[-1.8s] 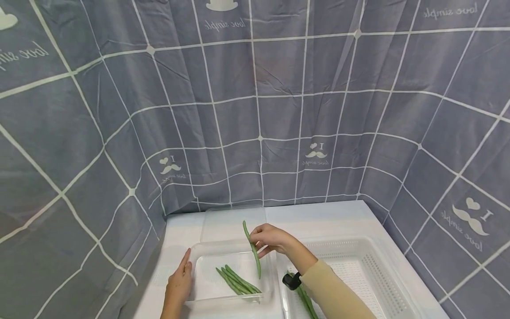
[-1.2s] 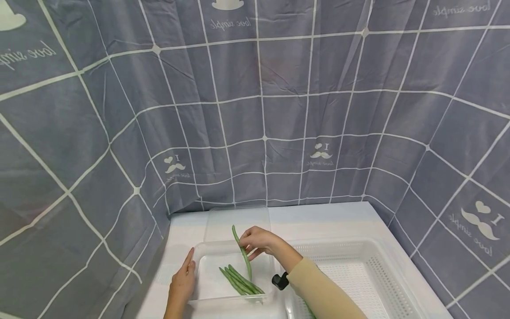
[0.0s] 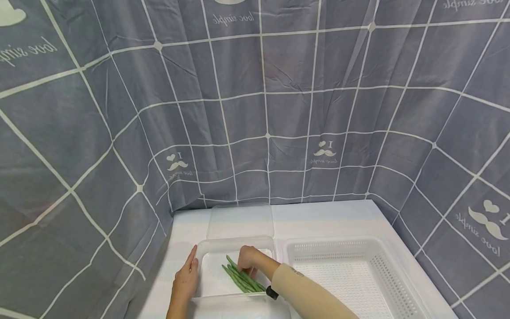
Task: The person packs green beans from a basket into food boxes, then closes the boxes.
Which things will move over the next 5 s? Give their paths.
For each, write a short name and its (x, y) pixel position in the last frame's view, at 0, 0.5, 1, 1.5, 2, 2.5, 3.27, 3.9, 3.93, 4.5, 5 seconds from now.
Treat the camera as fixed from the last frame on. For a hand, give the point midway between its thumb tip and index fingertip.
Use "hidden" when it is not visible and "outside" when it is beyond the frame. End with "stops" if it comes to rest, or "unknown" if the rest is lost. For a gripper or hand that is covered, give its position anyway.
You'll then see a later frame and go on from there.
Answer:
right hand: (238, 271) (241, 274) (239, 274) (243, 263) (252, 246) (274, 239) (301, 259) (310, 272) (310, 272) (307, 281) (304, 287)

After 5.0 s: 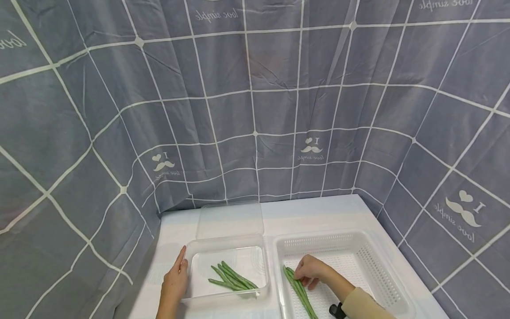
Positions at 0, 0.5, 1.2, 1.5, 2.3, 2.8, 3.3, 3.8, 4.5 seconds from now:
green bean: (301, 287) (301, 286) (300, 273) (292, 261) (249, 247) (240, 261) (237, 270) (237, 274) (238, 276)
right hand: (293, 282) (293, 280) (290, 262) (282, 251) (239, 235) (228, 249) (226, 263) (228, 266) (230, 268)

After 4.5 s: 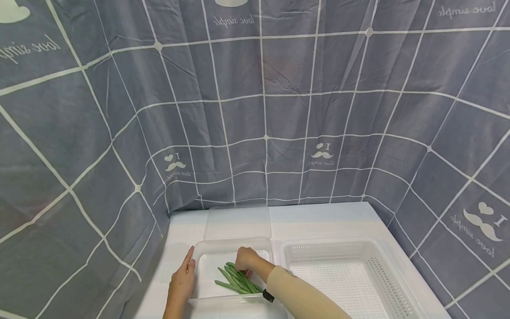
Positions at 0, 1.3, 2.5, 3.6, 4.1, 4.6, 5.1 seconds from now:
right hand: (237, 270) (265, 244) (307, 260) (309, 284) (303, 292) (302, 291) (300, 282)

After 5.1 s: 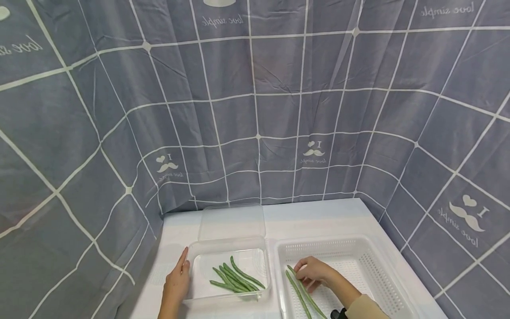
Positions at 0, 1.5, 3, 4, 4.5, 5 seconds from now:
green bean: (306, 293) (261, 254) (238, 269) (242, 276) stops
right hand: (294, 279) (250, 239) (228, 258) (230, 264) (237, 255) (250, 248)

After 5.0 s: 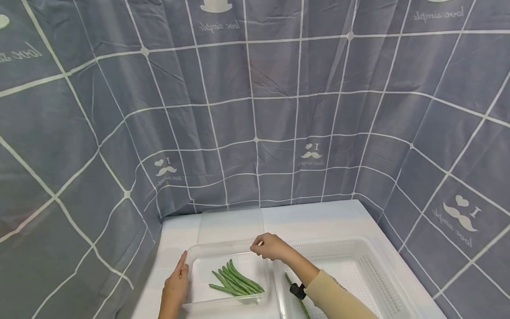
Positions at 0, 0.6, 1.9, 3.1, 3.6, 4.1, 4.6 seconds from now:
green bean: (300, 300) (300, 300) (298, 298) (296, 297) (294, 292) (291, 276) (275, 259)
right hand: (249, 250) (279, 252) (287, 280) (287, 283) (285, 274) (283, 257) (267, 239)

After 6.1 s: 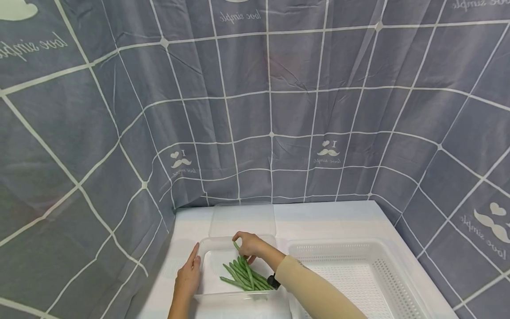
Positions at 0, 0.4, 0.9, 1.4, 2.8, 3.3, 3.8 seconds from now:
right hand: (234, 249) (232, 255) (232, 257) (231, 256) (257, 206) (266, 211) (267, 218)

